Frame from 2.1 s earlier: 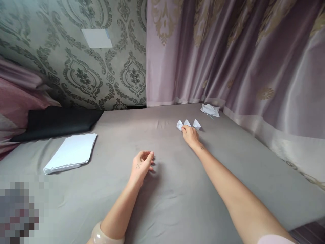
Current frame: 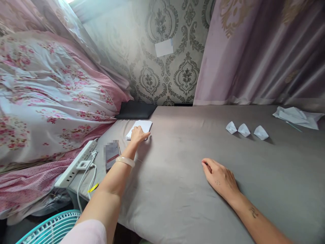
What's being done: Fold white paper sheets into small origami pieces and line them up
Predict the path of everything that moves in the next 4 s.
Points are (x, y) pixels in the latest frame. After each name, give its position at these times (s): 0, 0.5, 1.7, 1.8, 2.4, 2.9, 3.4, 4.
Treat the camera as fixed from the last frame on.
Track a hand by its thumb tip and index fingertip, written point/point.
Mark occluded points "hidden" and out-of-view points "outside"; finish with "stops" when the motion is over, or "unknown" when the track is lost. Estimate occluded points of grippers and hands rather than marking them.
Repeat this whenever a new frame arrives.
white paper sheet: (141, 128) (142, 128) (199, 152) (201, 151) (206, 154) (206, 156) (206, 156) (203, 155)
left hand: (149, 133)/(142, 129) (147, 132)/(141, 129) (194, 165)/(201, 161) (189, 163)/(200, 157) (187, 163)/(200, 161) (190, 166)/(201, 167) (195, 162)/(192, 167) (193, 156)/(190, 163)
right hand: (205, 165)/(203, 165) (206, 165)/(203, 165) (220, 170)/(204, 162) (222, 169)/(206, 161) (220, 172)/(209, 154) (222, 174)/(208, 166) (217, 165)/(212, 166) (215, 160)/(219, 169)

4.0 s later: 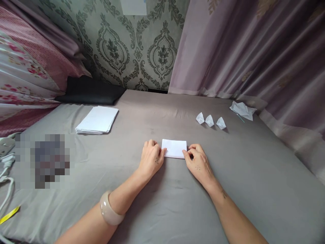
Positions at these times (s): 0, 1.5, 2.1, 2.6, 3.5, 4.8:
left hand: (164, 149)/(161, 155) (171, 155)/(172, 155) (167, 147)/(170, 148) (169, 154)/(177, 150) (166, 157)/(174, 154) (170, 148)/(167, 154)
right hand: (184, 151)/(187, 159) (181, 155)/(176, 153) (189, 154)/(186, 149) (185, 156)/(176, 150) (185, 163)/(175, 155) (181, 150)/(184, 156)

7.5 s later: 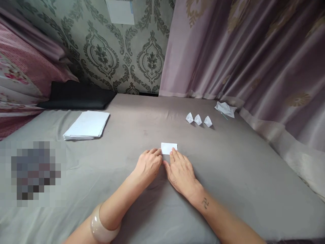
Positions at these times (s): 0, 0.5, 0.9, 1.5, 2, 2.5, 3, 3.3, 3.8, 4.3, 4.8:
white paper sheet: (169, 148) (170, 148) (172, 148) (166, 143) (164, 143) stops
left hand: (156, 161)/(161, 162) (161, 153)/(161, 150) (165, 154)/(166, 153) (158, 158)/(164, 143) (157, 156)/(161, 152) (159, 150)/(160, 152) (158, 148)/(158, 150) (158, 148)/(158, 150) (159, 148)/(158, 151) (159, 148)/(158, 151) (155, 149)/(151, 144)
right hand: (165, 162)/(169, 152) (177, 153)/(179, 154) (176, 153)/(179, 139) (177, 150)/(170, 149) (173, 154)/(166, 151) (170, 151)/(167, 149) (169, 146)/(170, 150) (168, 146)/(170, 150) (169, 146)/(170, 150) (168, 153)/(164, 153) (158, 158)/(159, 148)

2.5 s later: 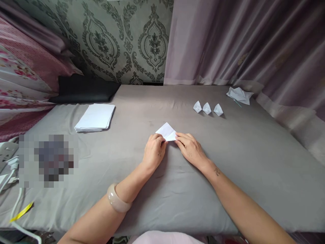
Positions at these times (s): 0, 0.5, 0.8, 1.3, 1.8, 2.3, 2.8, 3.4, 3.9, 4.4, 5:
left hand: (165, 141)/(167, 143) (164, 139)/(165, 141) (164, 139)/(165, 141) (165, 139)/(164, 141) (166, 139)/(165, 142) (161, 140)/(157, 135) (159, 134)/(160, 129) (160, 142)/(164, 140) (160, 144)/(163, 146) (167, 146)/(168, 147) (166, 141)/(165, 144)
right hand: (177, 141)/(173, 140) (176, 137)/(177, 140) (175, 136)/(176, 141) (176, 137)/(177, 141) (175, 144)/(170, 144) (165, 149)/(165, 139) (163, 151)/(164, 139) (166, 152)/(170, 139) (168, 146)/(168, 136) (175, 147)/(168, 146) (182, 145)/(171, 147)

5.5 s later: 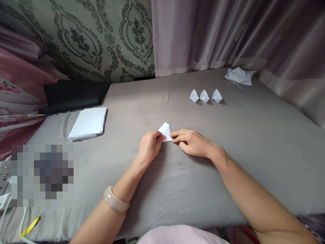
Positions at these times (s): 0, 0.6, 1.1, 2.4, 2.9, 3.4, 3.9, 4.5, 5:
left hand: (162, 137)/(163, 139) (163, 136)/(163, 137) (163, 135)/(163, 137) (160, 135)/(160, 137) (160, 137)/(162, 137) (162, 155)/(158, 141) (161, 139)/(160, 136) (161, 133)/(165, 128) (170, 142)/(172, 147)
right hand: (182, 142)/(171, 144) (183, 142)/(172, 147) (184, 143)/(167, 143) (178, 143)/(170, 147) (175, 143)/(168, 145) (176, 143)/(164, 140) (178, 136)/(167, 134) (175, 133)/(172, 125) (175, 132)/(171, 126)

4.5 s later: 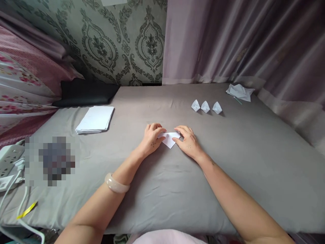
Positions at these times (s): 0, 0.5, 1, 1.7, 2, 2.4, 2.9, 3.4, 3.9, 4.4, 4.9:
left hand: (162, 136)/(166, 131) (170, 145)/(171, 150) (170, 145)/(168, 132) (169, 145)/(169, 130) (169, 145)/(168, 129) (171, 146)/(169, 134) (172, 145)/(168, 133) (171, 145)/(167, 129) (168, 146)/(174, 146) (168, 145)/(170, 130) (168, 145)/(171, 130)
right hand: (175, 138)/(173, 129) (175, 136)/(172, 130) (175, 138)/(172, 130) (175, 138)/(172, 132) (175, 139)/(171, 133) (176, 138)/(172, 132) (175, 139)/(170, 130) (174, 136)/(170, 130) (174, 133)/(172, 135) (172, 133)/(173, 139) (172, 134)/(178, 140)

